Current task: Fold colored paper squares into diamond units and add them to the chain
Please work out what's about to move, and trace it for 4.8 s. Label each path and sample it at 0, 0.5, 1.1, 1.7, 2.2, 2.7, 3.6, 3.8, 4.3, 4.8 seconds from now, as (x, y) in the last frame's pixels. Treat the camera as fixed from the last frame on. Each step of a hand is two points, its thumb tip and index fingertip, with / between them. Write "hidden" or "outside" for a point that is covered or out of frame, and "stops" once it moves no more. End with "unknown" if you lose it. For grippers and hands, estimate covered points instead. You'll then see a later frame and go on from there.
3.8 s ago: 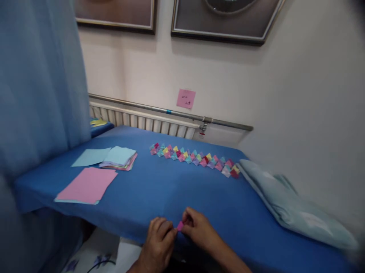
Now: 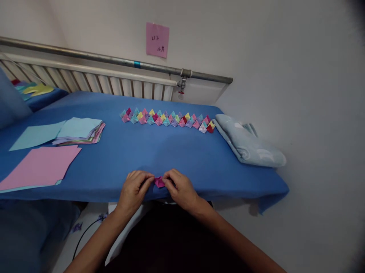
magenta origami paper boat: (160, 182) (161, 177) (161, 177) (165, 179) (166, 178) (167, 179) (162, 177) stops
left hand: (153, 178)/(154, 179) (153, 174)/(154, 175) (152, 174)/(153, 176) (162, 176)/(163, 176) (163, 175)/(164, 177) (161, 175)/(162, 177) (160, 179)/(153, 177) (160, 178)/(154, 176) (157, 174)/(158, 175) (157, 174)/(159, 176)
right hand: (165, 179)/(163, 182) (168, 176)/(165, 180) (168, 177)/(166, 180) (168, 178)/(165, 181) (171, 177)/(169, 180) (176, 180)/(175, 184) (167, 178)/(165, 177) (166, 179)/(164, 180) (166, 176)/(166, 181) (168, 172)/(166, 175)

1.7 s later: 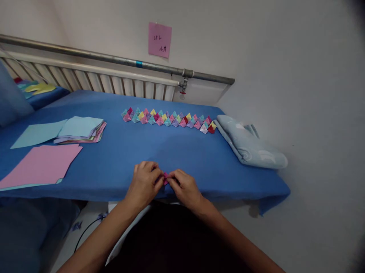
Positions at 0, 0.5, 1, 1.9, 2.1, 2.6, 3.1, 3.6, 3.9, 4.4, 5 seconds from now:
left hand: (163, 175)/(164, 176) (164, 175)/(164, 177) (162, 175)/(163, 177) (160, 179)/(153, 177) (160, 178)/(155, 176) (158, 174)/(159, 174) (158, 174)/(160, 175) (160, 171)/(160, 174) (160, 170)/(159, 174) (160, 170)/(160, 171) (161, 168)/(165, 170)
right hand: (169, 177)/(166, 180) (172, 177)/(170, 180) (177, 180)/(175, 184) (168, 178)/(165, 177) (167, 179)/(165, 179) (166, 175)/(167, 181) (169, 172)/(167, 175) (167, 171)/(167, 175) (166, 170)/(167, 174) (167, 171)/(167, 171) (173, 177)/(169, 173)

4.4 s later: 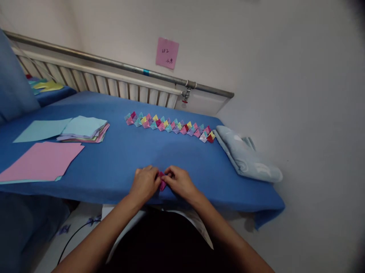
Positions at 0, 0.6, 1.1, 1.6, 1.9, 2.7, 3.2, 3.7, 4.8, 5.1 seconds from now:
magenta origami paper boat: (162, 181) (166, 178) (163, 177) (166, 176) (165, 175) (165, 177) (167, 178) (167, 178) stops
left hand: (159, 174)/(159, 175) (161, 172)/(164, 174) (158, 174)/(163, 171) (160, 174)/(163, 173) (160, 172)/(162, 175) (162, 170)/(163, 174) (163, 173)/(162, 175) (156, 174)/(162, 174) (161, 180)/(167, 178) (161, 178)/(167, 176)
right hand: (166, 175)/(166, 175) (172, 182)/(169, 178) (168, 178)/(167, 173) (170, 175)/(166, 175) (170, 174)/(168, 176) (169, 171)/(168, 174) (169, 171)/(169, 174) (180, 178)/(174, 178) (174, 180)/(166, 178) (175, 179)/(167, 176)

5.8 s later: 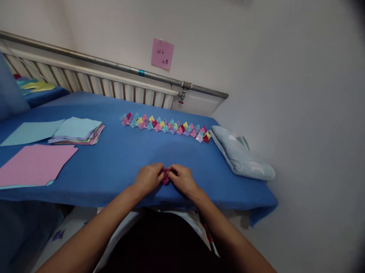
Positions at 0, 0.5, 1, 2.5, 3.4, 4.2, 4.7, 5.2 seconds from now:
magenta origami paper boat: (166, 177) (164, 175) (167, 171) (194, 135) stops
left hand: (163, 172)/(163, 174) (157, 175)/(160, 173) (153, 167)/(155, 166) (174, 146)/(177, 145) (171, 150)/(173, 148) (171, 150)/(173, 148) (172, 149)/(174, 147) (172, 147)/(175, 146)
right hand: (169, 172)/(166, 174) (173, 178)/(171, 175) (173, 175)/(169, 175) (197, 137)/(195, 137) (205, 139)/(205, 139) (206, 138)/(206, 137) (191, 142)/(189, 144) (191, 143)/(189, 144)

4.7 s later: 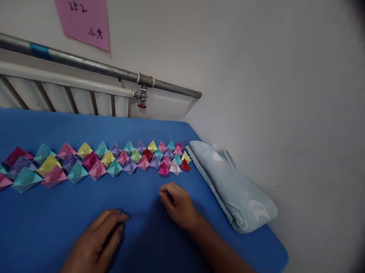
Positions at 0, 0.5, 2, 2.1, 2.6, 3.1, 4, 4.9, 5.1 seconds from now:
left hand: (123, 228)/(130, 216) (123, 226)/(130, 217) (115, 227)/(129, 224) (117, 226)/(129, 225) (119, 226)/(131, 225) (118, 229)/(131, 224) (122, 225)/(131, 222) stops
right hand: (162, 192)/(158, 196) (162, 192)/(158, 195) (162, 166)/(165, 170) (162, 168)/(165, 170) (164, 169)/(166, 166) (167, 168)/(170, 173) (166, 168)/(163, 165) (169, 172)/(166, 167) (171, 177)/(169, 172)

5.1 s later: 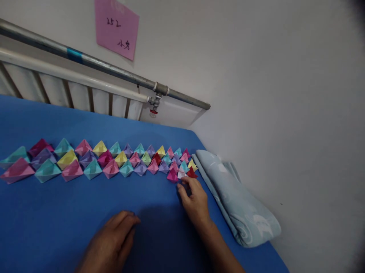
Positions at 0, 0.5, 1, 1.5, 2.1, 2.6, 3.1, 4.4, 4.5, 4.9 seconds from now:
right hand: (180, 183)/(178, 178) (178, 183)/(173, 181) (179, 182)/(174, 178) (187, 180)/(186, 176) (168, 195)/(162, 194) (157, 199)/(152, 200) (160, 201)/(155, 201) (181, 183)/(176, 184) (181, 183)/(176, 184) (179, 183)/(176, 180)

